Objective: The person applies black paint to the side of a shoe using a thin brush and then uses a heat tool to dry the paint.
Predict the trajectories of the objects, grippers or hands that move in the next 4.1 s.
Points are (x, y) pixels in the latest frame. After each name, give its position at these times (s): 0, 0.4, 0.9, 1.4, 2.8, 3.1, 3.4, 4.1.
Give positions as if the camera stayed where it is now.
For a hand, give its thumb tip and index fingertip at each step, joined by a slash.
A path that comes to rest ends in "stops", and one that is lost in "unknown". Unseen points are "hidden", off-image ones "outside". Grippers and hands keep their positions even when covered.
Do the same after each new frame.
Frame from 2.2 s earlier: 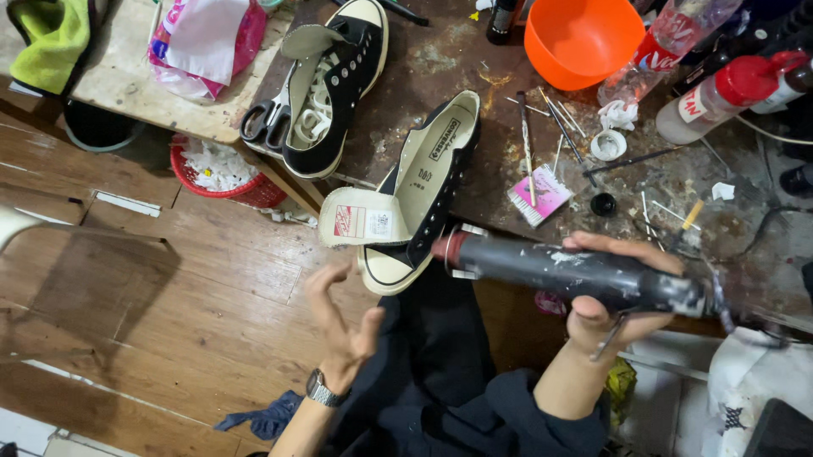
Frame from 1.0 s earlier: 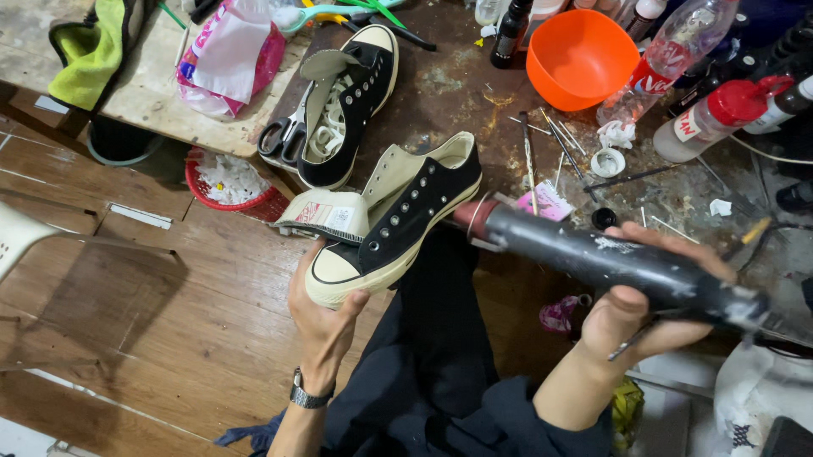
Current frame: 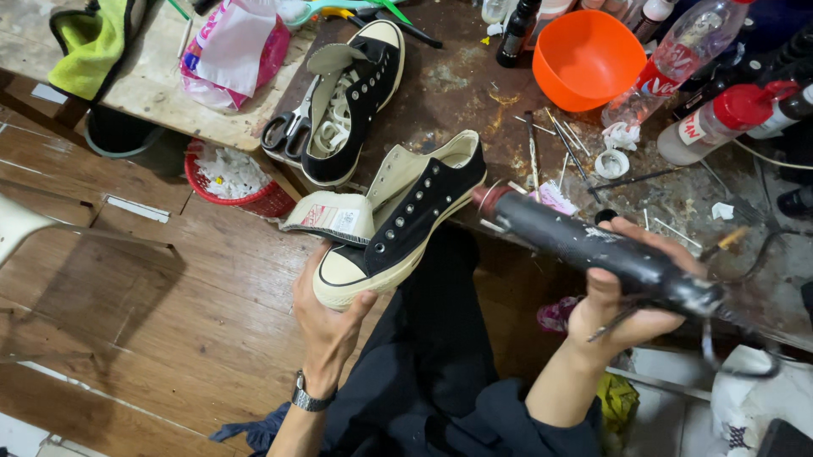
black canvas sneaker with cream toe cap: (400, 221) (402, 223) (403, 224) (403, 225) (410, 237) (411, 245) (415, 245) (420, 248)
black heat gun with red nozzle: (597, 251) (598, 235) (602, 225) (617, 214) (616, 325) (630, 325) (639, 333) (630, 331)
thin black paintbrush: (635, 308) (638, 294) (649, 279) (656, 266) hidden hidden hidden hidden
left hand: (373, 290)/(326, 244) (377, 292)/(328, 245) (381, 296)/(329, 248) (379, 295)/(329, 248) (421, 330)/(346, 249) (430, 339)/(354, 250) (434, 342)/(359, 250) (440, 345)/(366, 255)
right hand: (606, 273)/(653, 244) (608, 258)/(661, 228) (617, 246)/(672, 213) (634, 221)/(669, 201) (662, 388)/(703, 299) (726, 394)/(723, 283) (737, 394)/(736, 287) (697, 411)/(731, 302)

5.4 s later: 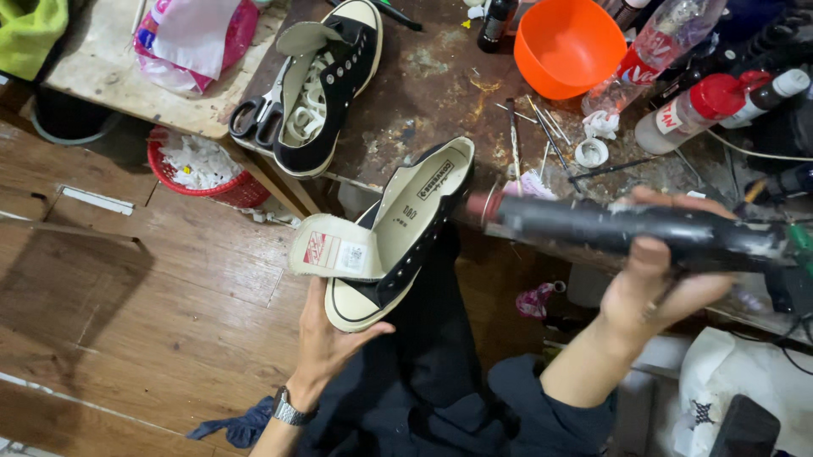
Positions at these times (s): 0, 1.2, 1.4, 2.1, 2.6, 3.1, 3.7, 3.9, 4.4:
black heat gun with red nozzle: (629, 228) (638, 188) (637, 191) (620, 211) (596, 236) (585, 259) (610, 244) (627, 236) (580, 259)
thin black paintbrush: (673, 284) (692, 226) (685, 231) (667, 262) (648, 285) (648, 299) (653, 297) (667, 290) (636, 310)
left hand: (389, 330)/(332, 262) (386, 321)/(342, 273) (387, 321)/(345, 274) (386, 323)/(341, 268) (387, 325)/(342, 266) (386, 327)/(337, 263) (386, 326)/(335, 264) (373, 319)/(336, 267) (373, 314)/(339, 269)
right hand: (648, 236)/(679, 203) (654, 182)/(687, 163) (649, 188)/(684, 166) (629, 222)/(670, 190) (603, 250)/(649, 213) (604, 281)/(644, 233) (624, 263)/(671, 237) (645, 258)/(683, 228) (608, 292)/(647, 239)

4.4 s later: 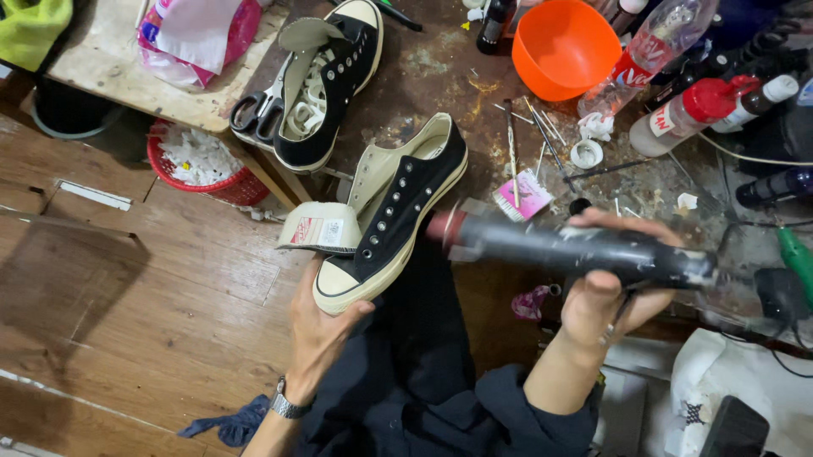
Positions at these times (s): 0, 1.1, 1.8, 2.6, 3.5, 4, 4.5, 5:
black heat gun with red nozzle: (574, 250) (523, 273) (516, 271) (527, 257) (538, 242) (536, 228) (555, 206) (549, 214)
thin black paintbrush: (628, 300) (578, 315) (571, 308) (573, 301) (573, 300) (579, 281) (590, 257) (589, 262)
right hand: (601, 281)/(640, 231) (539, 319)/(580, 248) (538, 310)/(572, 240) (545, 292)/(582, 231) (545, 289)/(597, 233) (545, 268)/(596, 214) (563, 235)/(616, 184) (559, 244)/(609, 194)

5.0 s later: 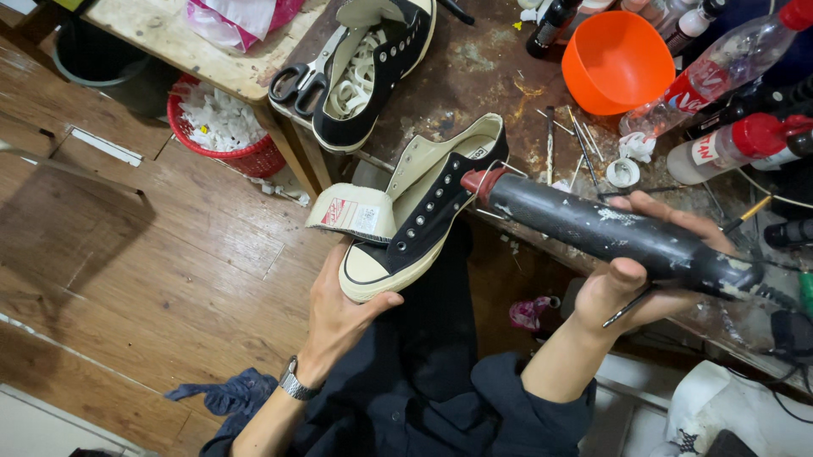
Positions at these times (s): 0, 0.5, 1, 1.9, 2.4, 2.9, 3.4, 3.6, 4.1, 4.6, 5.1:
black canvas sneaker with cream toe cap: (419, 211) (419, 210) (418, 210) (414, 212) (411, 215) (433, 219) (457, 219) (464, 222) (460, 229) (487, 224) (485, 210)
black heat gun with red nozzle: (610, 232) (576, 270) (651, 267) (751, 275) (730, 272) (730, 272) (730, 272) (730, 272) (730, 272) (730, 272) hidden
thin black paintbrush: (653, 287) (625, 324) (735, 325) (804, 245) (710, 275) (613, 307) (568, 348) (566, 364) (604, 390) (667, 349) (716, 221)
left hand: (400, 295)/(364, 250) (401, 295)/(363, 246) (394, 299)/(358, 240) (391, 296)/(352, 238) (389, 300)/(348, 241) (341, 266)/(383, 238) (397, 234)/(450, 228) (405, 238)/(464, 227) (386, 263)/(443, 216) (424, 247)/(465, 215) (408, 247)/(470, 232)
right hand: (629, 265)/(679, 221) (599, 315)/(648, 257) (737, 297)/(769, 242) (779, 220)/(776, 231) outside/(805, 231) (667, 347)/(619, 275) (573, 351)/(565, 314) (566, 365)/(561, 339) (603, 395)/(598, 368) (624, 362)/(622, 311) (647, 176)/(663, 178)

